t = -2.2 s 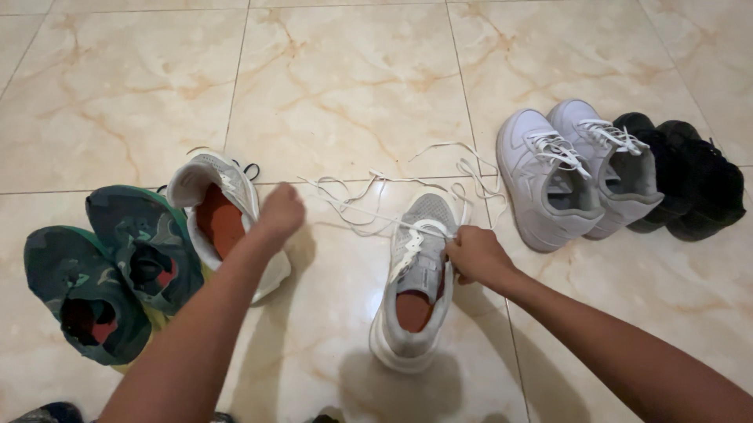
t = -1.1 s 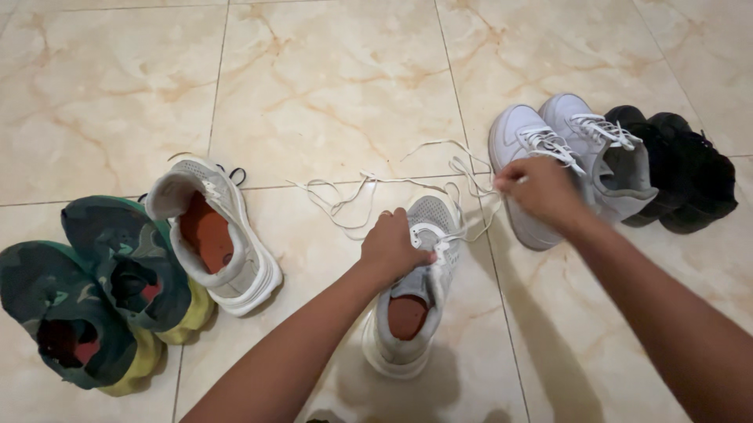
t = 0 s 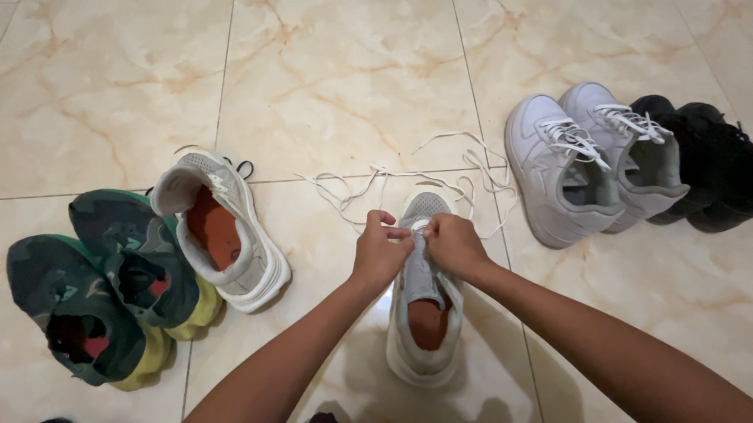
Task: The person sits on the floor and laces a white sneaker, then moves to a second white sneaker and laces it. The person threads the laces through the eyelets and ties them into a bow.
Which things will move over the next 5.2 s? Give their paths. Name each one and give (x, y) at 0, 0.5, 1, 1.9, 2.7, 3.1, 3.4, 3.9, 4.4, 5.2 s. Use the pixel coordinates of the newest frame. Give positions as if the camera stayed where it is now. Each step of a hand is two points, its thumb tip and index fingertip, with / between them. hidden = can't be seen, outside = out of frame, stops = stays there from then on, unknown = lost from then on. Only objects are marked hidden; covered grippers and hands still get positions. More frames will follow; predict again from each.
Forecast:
white and grey mesh sneaker: (426, 291) (422, 286) (422, 285) (422, 292) (427, 301) (424, 302) (424, 306) (421, 304) (423, 301) (419, 307)
white shoelace: (420, 228) (414, 230) (412, 227) (419, 231) (422, 238) (412, 241) (405, 237) (405, 234) (416, 240) (395, 235)
left hand: (410, 242)/(391, 223) (412, 247)/(392, 226) (407, 247)/(398, 229) (387, 228)/(391, 225) (403, 252)/(400, 246) (378, 247)/(379, 244) (316, 219)/(318, 216) (351, 216)/(331, 224) (394, 233)/(387, 241) (292, 185)/(298, 191)
right hand: (426, 233)/(430, 237) (421, 235)/(420, 241) (415, 234)/(415, 238) (421, 272)/(458, 232) (422, 270)/(452, 243) (425, 272)/(456, 230) (425, 272)/(453, 245) (416, 268)/(443, 246) (416, 257)/(438, 268) (423, 261)/(444, 246)

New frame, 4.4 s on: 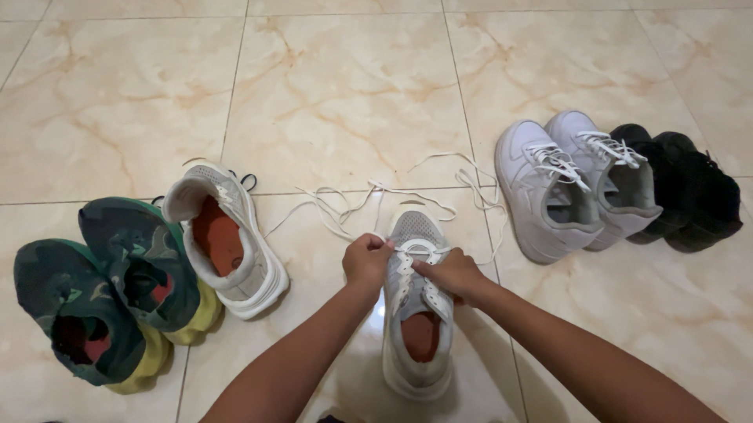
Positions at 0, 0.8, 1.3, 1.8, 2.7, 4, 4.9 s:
white and grey mesh sneaker: (418, 301) (414, 307) (429, 380) (429, 380) (429, 380) (429, 380) (418, 322)
white shoelace: (412, 249) (392, 244) (413, 245) (437, 198) (438, 144) (442, 208) (415, 256)
left hand: (391, 242)/(385, 249) (295, 194)/(300, 200) (343, 147)/(359, 143) (403, 2)/(422, 11) outside (330, 111)/(319, 105) (398, 260)/(389, 252)
right hand: (412, 265)/(433, 276) (419, 269)/(439, 255) (470, 176)/(462, 194) (487, 41)/(466, 79) outside (492, 79)/(485, 73) (444, 234)/(441, 231)

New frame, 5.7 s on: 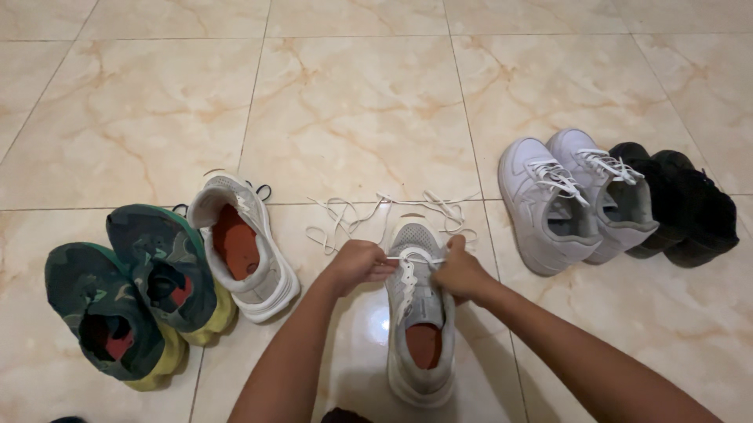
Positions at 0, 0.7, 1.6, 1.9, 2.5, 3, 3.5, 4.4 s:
white and grey mesh sneaker: (420, 311) (442, 363) (442, 363) (442, 363) (442, 363) (442, 363) (442, 363) (423, 317)
white shoelace: (414, 258) (415, 258) (445, 140) (452, 99) (456, 95) (449, 139) (444, 231) (415, 258)
left hand: (382, 254)/(387, 261) (346, 221)/(336, 226) outside outside outside outside (369, 136)/(351, 113) (395, 276)/(387, 265)
right hand: (431, 278)/(449, 247) (475, 210)/(469, 206) outside outside (516, 36)/outside (492, 44)/outside (479, 148)/(485, 57) (436, 261)/(434, 253)

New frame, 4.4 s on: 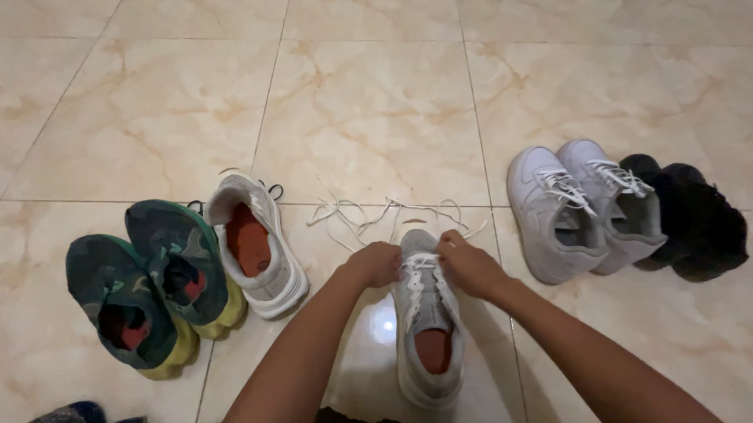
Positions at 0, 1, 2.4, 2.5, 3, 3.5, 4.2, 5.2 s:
white shoelace: (420, 260) (431, 257) (421, 256) (417, 256) (443, 226) (461, 236) (460, 248) (418, 256)
left hand: (400, 276)/(392, 266) (408, 258)/(403, 270) (364, 246)/(353, 235) (381, 243)/(370, 233) (439, 190)/(451, 193) (430, 180)/(445, 191) (361, 154)/(373, 152) (406, 263)/(396, 260)
right hand: (441, 263)/(440, 256) (460, 255)/(480, 251) (456, 212)/(457, 216) (441, 242)/(442, 235) (473, 136)/(449, 137) (484, 168)/(459, 152) (523, 196)/(521, 196) (431, 260)/(426, 256)

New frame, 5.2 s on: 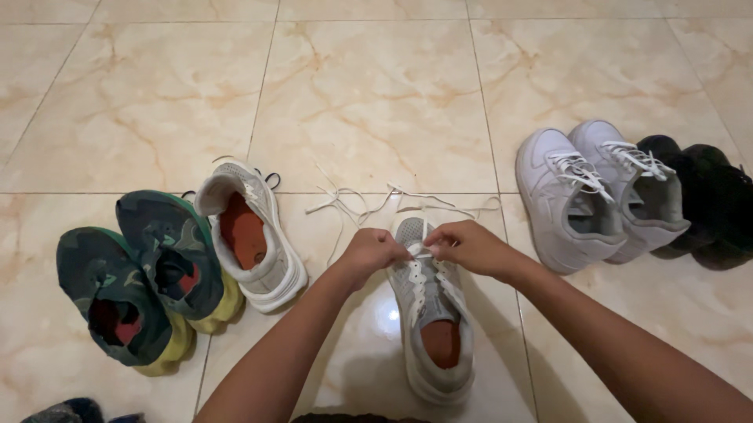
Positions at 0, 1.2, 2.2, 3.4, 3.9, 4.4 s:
white shoelace: (420, 249) (413, 249) (414, 248) (443, 242) (430, 256) (431, 252)
left hand: (408, 257)/(397, 254) (410, 260)/(397, 241) (426, 267)/(399, 237) (413, 267)/(393, 233) (414, 270)/(397, 240) (404, 261)/(393, 241)
right hand: (434, 253)/(429, 249) (422, 271)/(424, 265) (424, 267)/(420, 262) (579, 196)/(574, 200) (442, 270)/(441, 257) (504, 241)/(507, 240)

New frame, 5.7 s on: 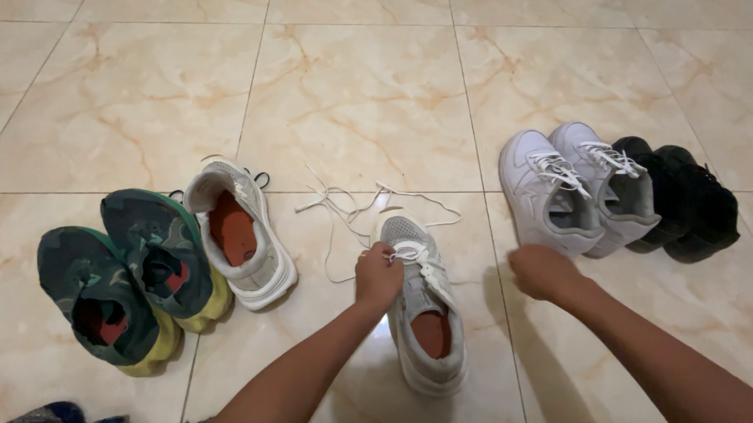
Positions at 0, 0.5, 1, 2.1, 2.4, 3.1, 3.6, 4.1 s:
left hand: (397, 260)/(391, 253) (396, 265)/(388, 260) (394, 258)/(377, 254) (386, 189)/(388, 176) (442, 185)/(451, 183) (377, 202)/(373, 198) (321, 196)/(331, 199) (394, 228)/(387, 231)
right hand: (520, 275)/(520, 270) (427, 266)/(428, 262) (454, 279)/(460, 275) (441, 230)/(439, 219) (430, 195)/(429, 194) (539, 160)/(537, 167) (568, 171)/(566, 177) (474, 220)/(474, 215)

